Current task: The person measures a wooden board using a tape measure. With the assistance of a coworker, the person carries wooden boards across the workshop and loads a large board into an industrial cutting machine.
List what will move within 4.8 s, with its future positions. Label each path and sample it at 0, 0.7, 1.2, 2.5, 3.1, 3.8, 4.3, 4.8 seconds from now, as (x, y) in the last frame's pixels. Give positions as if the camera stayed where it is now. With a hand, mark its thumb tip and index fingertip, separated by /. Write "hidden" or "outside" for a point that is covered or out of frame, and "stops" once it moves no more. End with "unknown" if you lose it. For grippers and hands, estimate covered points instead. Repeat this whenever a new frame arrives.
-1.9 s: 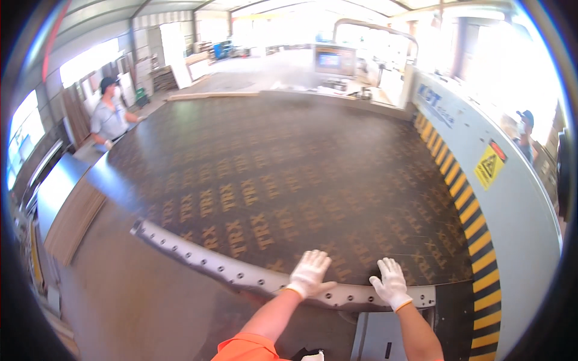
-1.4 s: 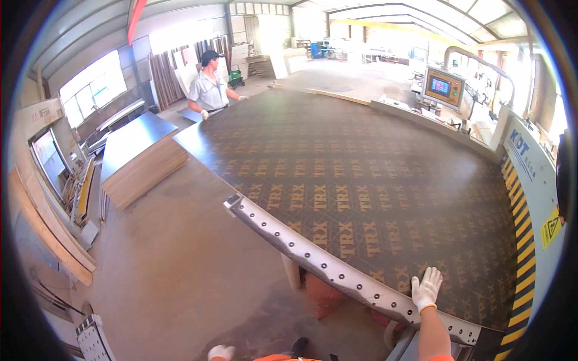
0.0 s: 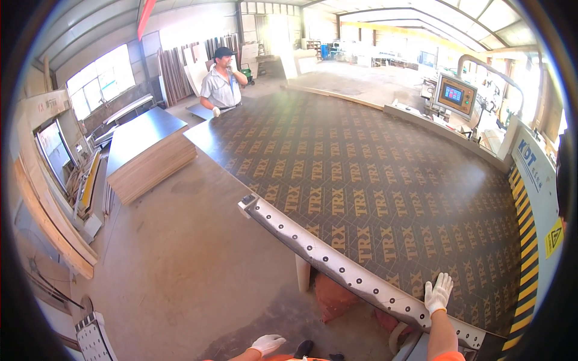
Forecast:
dark TRX-printed plywood sheet: (357, 167) (357, 167) (357, 167) (357, 167) (357, 167) (431, 207) (437, 212) (445, 207)
left hand: (283, 340)/(282, 340) (273, 341)/(273, 342) (277, 340)/(279, 341) (277, 352)/(277, 348) (340, 314)/(340, 307) (406, 281)/(405, 261) (388, 287)/(386, 267) (411, 313)/(384, 323)

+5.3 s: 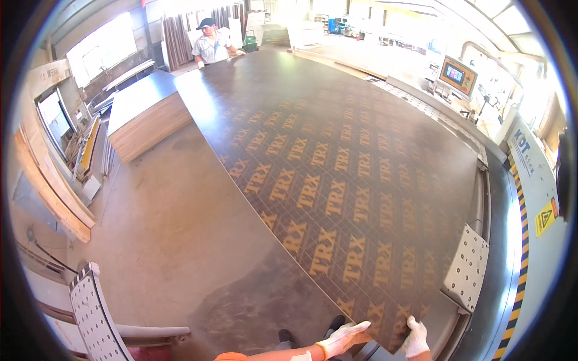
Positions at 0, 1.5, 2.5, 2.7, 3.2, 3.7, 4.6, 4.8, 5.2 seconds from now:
dark TRX-printed plywood sheet: (321, 135) (293, 102) (322, 109) (321, 103) (327, 100) (335, 95) (335, 98) (336, 99) (344, 101)
left hand: (367, 321)/(371, 324) (321, 225)/(312, 230) (304, 219)/(306, 222) (300, 221)/(302, 227) (299, 218)/(289, 226) (297, 215)/(283, 231) (300, 217)/(285, 231) (307, 206)/(292, 222) (293, 225)/(282, 240)
right hand: (409, 316)/(406, 312) (374, 190)/(369, 191) (378, 180)/(373, 181) (379, 179)/(375, 179) (392, 161)/(388, 163) (388, 166)/(383, 168) (376, 189)/(373, 194) (376, 190)/(372, 196) (385, 192)/(382, 196)

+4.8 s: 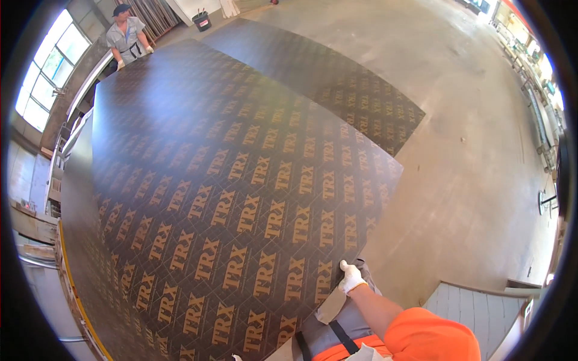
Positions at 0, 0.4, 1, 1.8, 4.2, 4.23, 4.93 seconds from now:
dark TRX-printed plywood sheet: (217, 149) (238, 148) (199, 226) (236, 250) (57, 174) stops
left hand: outside outside (216, 335)/(203, 332) (239, 313)/(222, 310) outside outside outside
right hand: (341, 262)/(338, 263) (353, 271)/(348, 274) (270, 285)/(289, 264) (287, 284)/(301, 266) outside outside outside

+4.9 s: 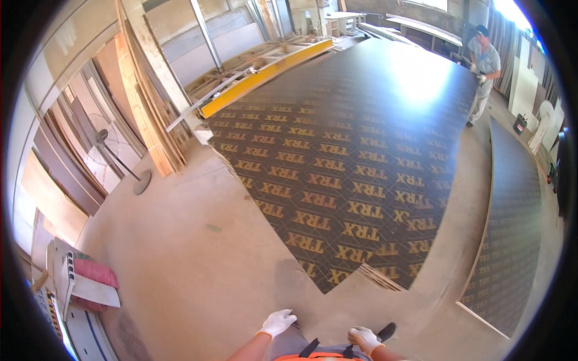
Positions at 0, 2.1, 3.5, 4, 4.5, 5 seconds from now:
dark TRX-printed plywood sheet: (348, 122) (348, 112) (362, 155) (349, 119) (349, 128) (341, 119)
left hand: (294, 319)/(288, 311) (237, 142)/(240, 150) (266, 137)/(266, 147) (274, 124)/(274, 132) (276, 125)/(276, 132) (271, 120)/(268, 126)
right hand: (351, 330)/(350, 335) (280, 216)/(277, 216) (257, 199)/(249, 214) (242, 179)/(249, 179) (240, 175)/(242, 182) (259, 149)/(259, 153)

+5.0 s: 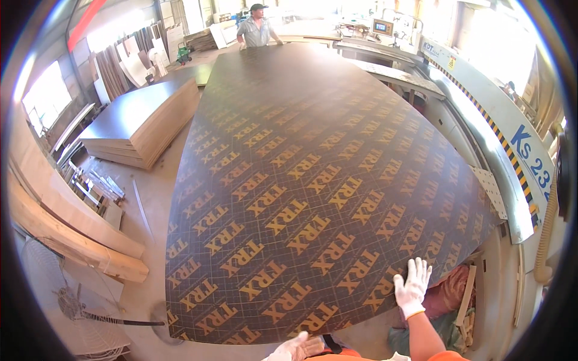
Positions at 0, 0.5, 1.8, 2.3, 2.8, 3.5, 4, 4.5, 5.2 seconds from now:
dark TRX-printed plywood sheet: (303, 131) (276, 144) (293, 213) (302, 233) (269, 236) (245, 226) (247, 232) (243, 231) (187, 251)
left hand: (300, 326)/(311, 328) (163, 299)/(177, 303) (189, 303)/(184, 287) (186, 301)/(182, 286) (186, 301)/(179, 285) (197, 327)/(188, 316) stops
right hand: (398, 278)/(414, 261) (417, 285)/(429, 276) (311, 333)/(337, 327) (305, 335)/(332, 330) (304, 320)/(329, 313) (342, 319)/(365, 311) stops

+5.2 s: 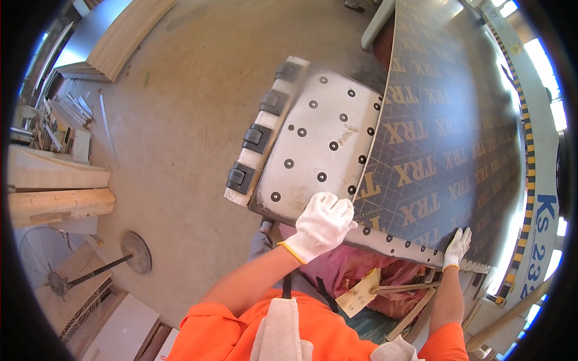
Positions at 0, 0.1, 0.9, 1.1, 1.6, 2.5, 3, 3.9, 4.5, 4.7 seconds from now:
dark TRX-printed plywood sheet: (450, 104) (450, 104) (450, 98) (452, 97) (481, 132) (509, 170) (503, 139) (453, 108) (454, 108) (457, 114)
left hand: (351, 226)/(349, 209) (351, 226)/(350, 208) (349, 224)/(355, 200) (346, 225)/(354, 202) (329, 214)/(334, 192) (321, 198)/(323, 176) (316, 204)/(319, 183) (347, 224)/(355, 201) stops

